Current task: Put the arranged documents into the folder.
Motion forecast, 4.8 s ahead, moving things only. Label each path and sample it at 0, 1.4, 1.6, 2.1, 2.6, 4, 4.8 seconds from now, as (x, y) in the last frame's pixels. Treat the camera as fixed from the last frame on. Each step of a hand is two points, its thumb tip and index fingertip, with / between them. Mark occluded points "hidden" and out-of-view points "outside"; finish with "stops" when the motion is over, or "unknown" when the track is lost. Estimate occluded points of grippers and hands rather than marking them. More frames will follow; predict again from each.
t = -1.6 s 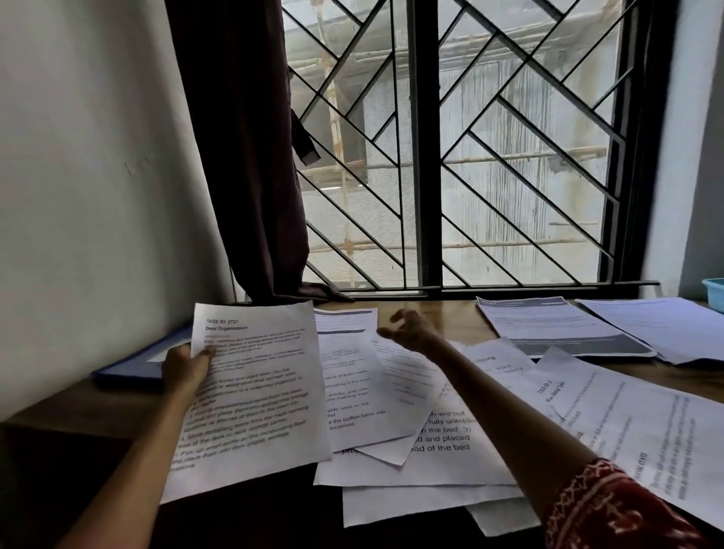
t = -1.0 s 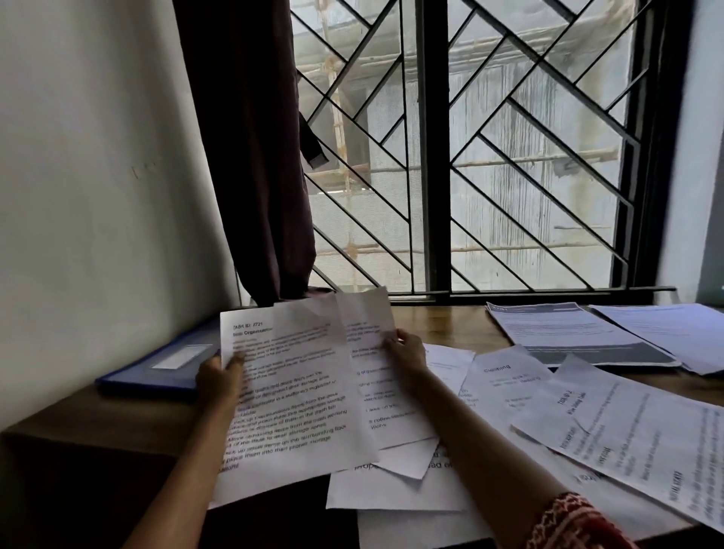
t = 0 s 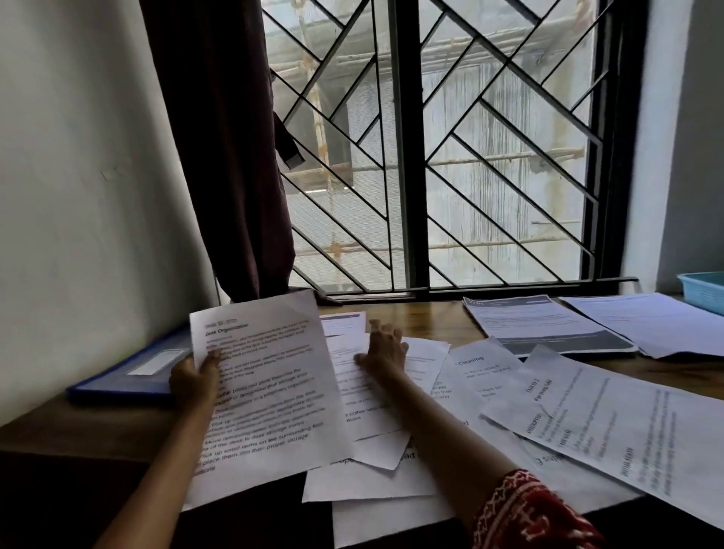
Desk Organization printed sheet stack: (267, 391) (334, 405) (335, 402) (333, 405) (332, 403) (345, 386) (352, 399)
bed-making instruction sheet: (385, 478) (460, 379) (463, 370) (463, 379) (459, 356) (441, 391) hidden
shoe-arranging instruction sheet: (421, 368) (422, 355) (422, 352) (421, 354) (417, 360) hidden hidden
left hand: (216, 349)/(211, 357) (300, 357)/(295, 360) (301, 357)/(294, 360) (300, 357)/(295, 360) (300, 355)/(294, 363) (295, 345)/(290, 345) (308, 360)/(308, 353)
right hand: (356, 353)/(372, 321) (473, 294)/(470, 297) (490, 293)/(486, 297) (490, 316)/(486, 317) (495, 292)/(489, 288) (416, 316)/(408, 319) (421, 344)/(416, 342)

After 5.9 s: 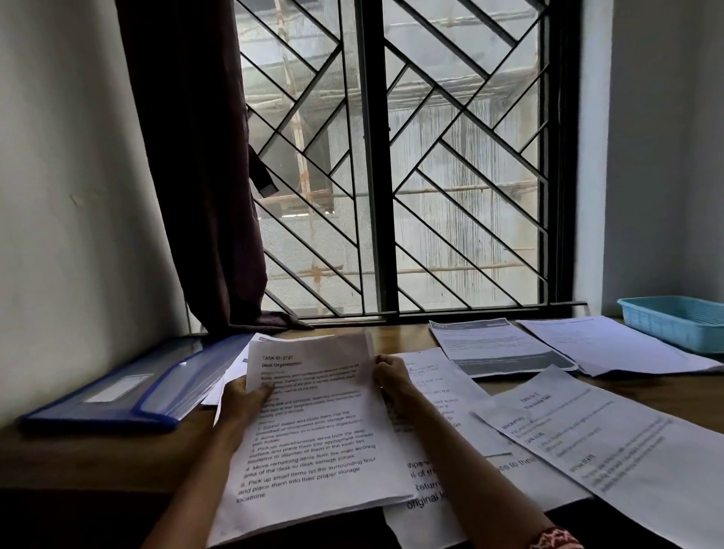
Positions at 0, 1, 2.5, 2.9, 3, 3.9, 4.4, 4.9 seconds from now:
Desk Organization printed sheet stack: (315, 428) (330, 426) (335, 426) (332, 429) (332, 428) (280, 425) stops
Wipe the coffee table sheet: (436, 391) (425, 395) (424, 394) (429, 396) (429, 398) (392, 401) stops
left hand: (272, 383)/(269, 379) (294, 377)/(287, 377) (296, 379)/(288, 375) (299, 376)/(290, 374) (298, 375)/(289, 375) (244, 376)/(232, 376) (249, 377)/(238, 376) (250, 378)/(239, 377)
right hand: (371, 376)/(360, 372) (436, 351)/(438, 352) (423, 348)/(416, 355) (414, 360)/(419, 355) (415, 366)/(424, 347) (379, 367)/(392, 354) (385, 357)/(393, 344) (387, 359)/(390, 347)

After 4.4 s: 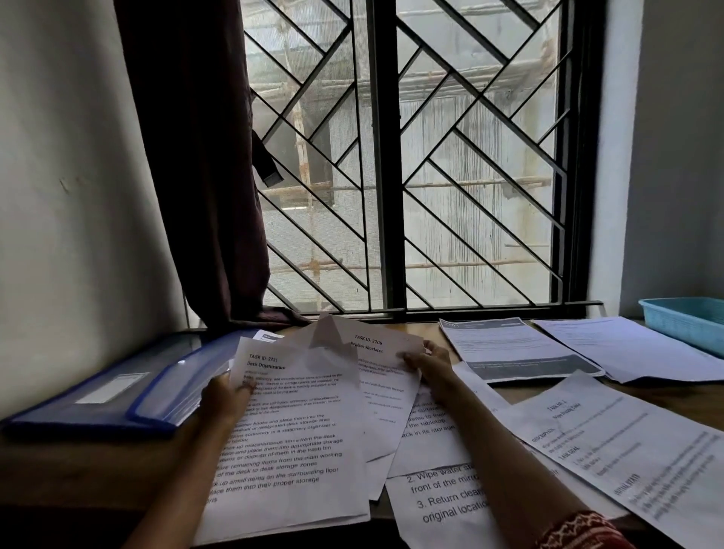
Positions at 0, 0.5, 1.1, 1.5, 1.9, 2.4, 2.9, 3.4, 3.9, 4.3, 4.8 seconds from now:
Desk Organization printed sheet stack: (290, 434) (289, 433) (290, 433) (286, 433) (227, 424) (236, 428) (265, 415) (267, 416) (257, 410) (257, 410) (269, 376)
small-print coffee table sheet: (234, 423) (234, 423) (234, 423) (234, 423) (234, 423) (234, 423) (346, 416) (345, 410) (342, 393) (344, 393) hidden
shoe-arranging instruction sheet: (387, 396) (388, 399) (384, 401) (357, 450) stops
left hand: (253, 379)/(241, 378) (254, 380)/(241, 379) (251, 384)/(241, 380) (244, 381)/(232, 380) (176, 372)/(157, 380) (188, 379)/(172, 386) (207, 368)/(194, 368) (218, 362)/(208, 366) (211, 361)/(200, 372) (211, 360)/(200, 369) (205, 326)/(190, 332)
right hand: (398, 359)/(407, 345) (400, 361)/(403, 348) (401, 362)/(403, 350) (419, 370)/(421, 344) (353, 365)/(360, 352) (314, 384)/(341, 350) (317, 383)/(337, 365) (328, 376)/(324, 368) (337, 365)/(342, 357) (333, 359)/(333, 354) (288, 308)/(299, 315)

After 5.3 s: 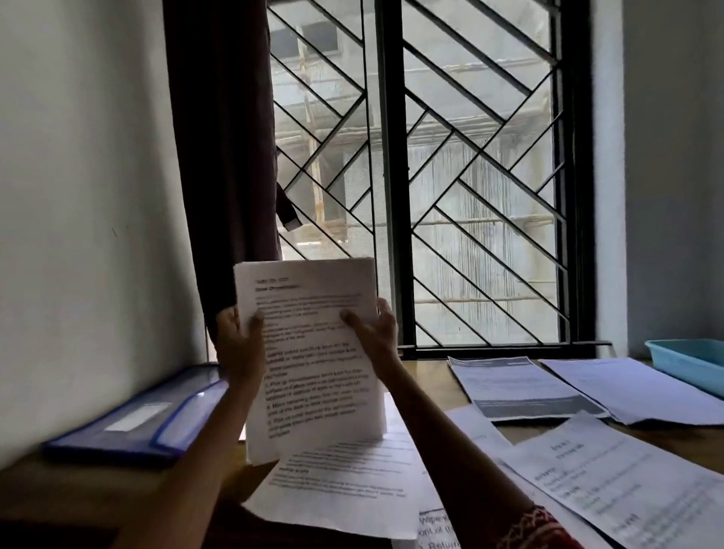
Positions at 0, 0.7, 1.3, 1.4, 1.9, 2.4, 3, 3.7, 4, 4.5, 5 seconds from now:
Desk Organization printed sheet stack: (311, 360) (280, 455) (245, 467) stops
shoe-arranging instruction sheet: (345, 481) (345, 481) (345, 481) (345, 481) (388, 440) (387, 444) (389, 441) (390, 437) (391, 435) (388, 436) (385, 443)
Wipe the coffee table sheet: (448, 450) (448, 450) (448, 450) (448, 450) (448, 450) (448, 450) (448, 450) (447, 452) (447, 449) (445, 451) (439, 419)
left hand: (261, 307)/(242, 311) (233, 419)/(223, 410) (317, 406)/(316, 396) (351, 403)/(350, 395) (387, 386)/(389, 382) (365, 390)/(366, 386) (371, 401)/(368, 398) (375, 400)/(372, 391) (379, 403)/(377, 393) (384, 399)/(381, 391) (388, 406)/(378, 401)
right hand: (336, 314)/(358, 306) (378, 400)/(378, 387) (429, 392)/(422, 382) (413, 406)/(418, 390) (416, 392)/(413, 384) (448, 384)/(447, 378) (417, 394)/(428, 374) (416, 390)/(415, 381) (413, 389)/(413, 382) (424, 392)/(419, 385) (441, 365)/(438, 364)

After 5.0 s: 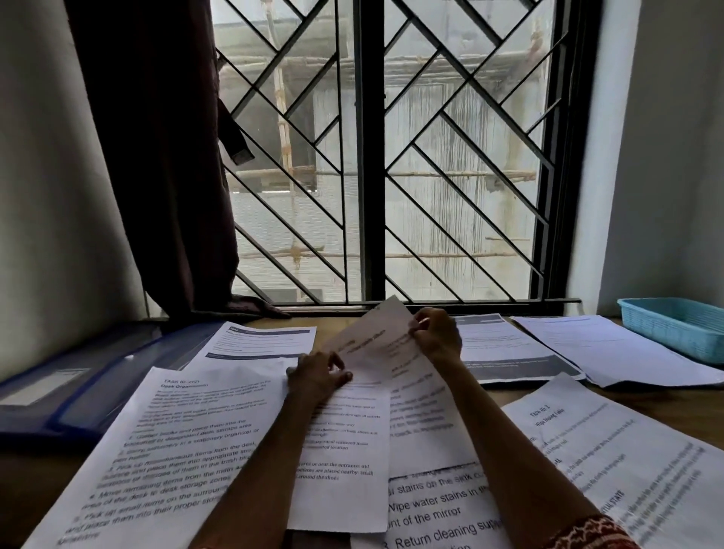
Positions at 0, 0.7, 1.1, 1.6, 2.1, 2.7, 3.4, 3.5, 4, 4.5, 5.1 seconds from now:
Desk Organization printed sheet stack: (170, 453) (170, 453) (186, 454) (194, 438) (144, 342) (162, 327) (293, 361) (301, 367) (240, 283) (188, 381) (171, 441)
Wipe the coffee table sheet: (409, 391) (404, 252) (390, 243) (400, 239) (362, 276) (352, 313) (392, 360) (394, 368) hidden hidden hidden
left hand: (352, 370)/(341, 363) (198, 385)/(179, 371) (161, 438)/(89, 400) (139, 402)/(128, 399) (86, 347)/(72, 355) (125, 316)/(113, 321) (241, 335)/(242, 332) (250, 334)/(252, 331) (188, 256)/(172, 257) (136, 356)/(125, 348) (220, 373)/(218, 349)
right hand: (413, 325)/(410, 324) (479, 209)/(477, 204) (471, 208)/(471, 196) (483, 215)/(483, 204) (446, 232)/(438, 225) (427, 268)/(419, 265) (389, 294)/(379, 295) (386, 294)/(374, 296) (329, 264)/(329, 241) (341, 297)/(348, 285) (390, 352)/(390, 338)

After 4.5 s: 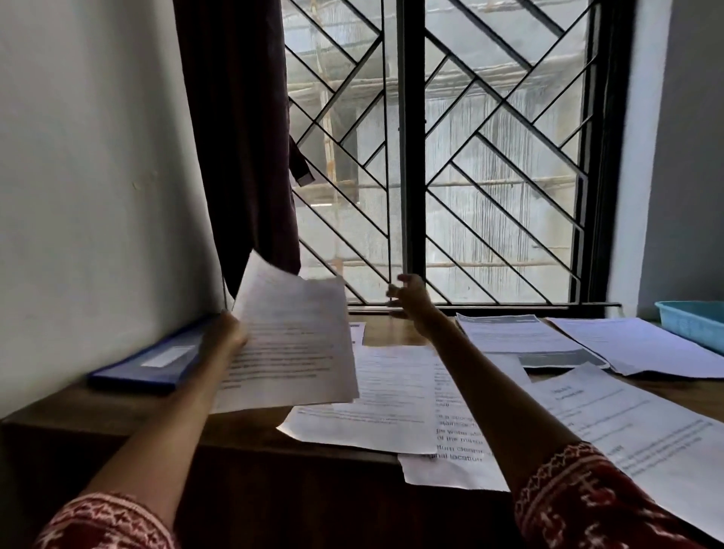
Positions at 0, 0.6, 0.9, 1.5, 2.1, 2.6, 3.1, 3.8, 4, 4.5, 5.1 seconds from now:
Desk Organization printed sheet stack: (288, 340) (280, 377) stops
Bathroom Counter Cleaning sheet: (462, 428) (462, 428) (462, 428) (462, 428) (491, 378) (490, 379) (483, 362) (485, 272) (504, 303) (517, 332) (674, 435)
left hand: (239, 331)/(230, 325) (294, 349)/(292, 332) (386, 349)/(384, 342) (430, 356)/(412, 353) (436, 342)/(413, 326) (436, 342)/(413, 323) (435, 363)/(414, 327) (387, 299)/(399, 296) (378, 283)/(413, 301) (435, 308)/(439, 316) (518, 390)/(522, 383)
right hand: (389, 290)/(395, 281) (429, 339)/(430, 329) (427, 357)/(425, 339) (478, 325)/(483, 326) (510, 320)/(505, 315) (507, 324)/(503, 321) (508, 329)/(498, 322) (533, 256)/(537, 246) (528, 275)/(527, 267) (522, 299)/(528, 292) (665, 401)/(675, 387)

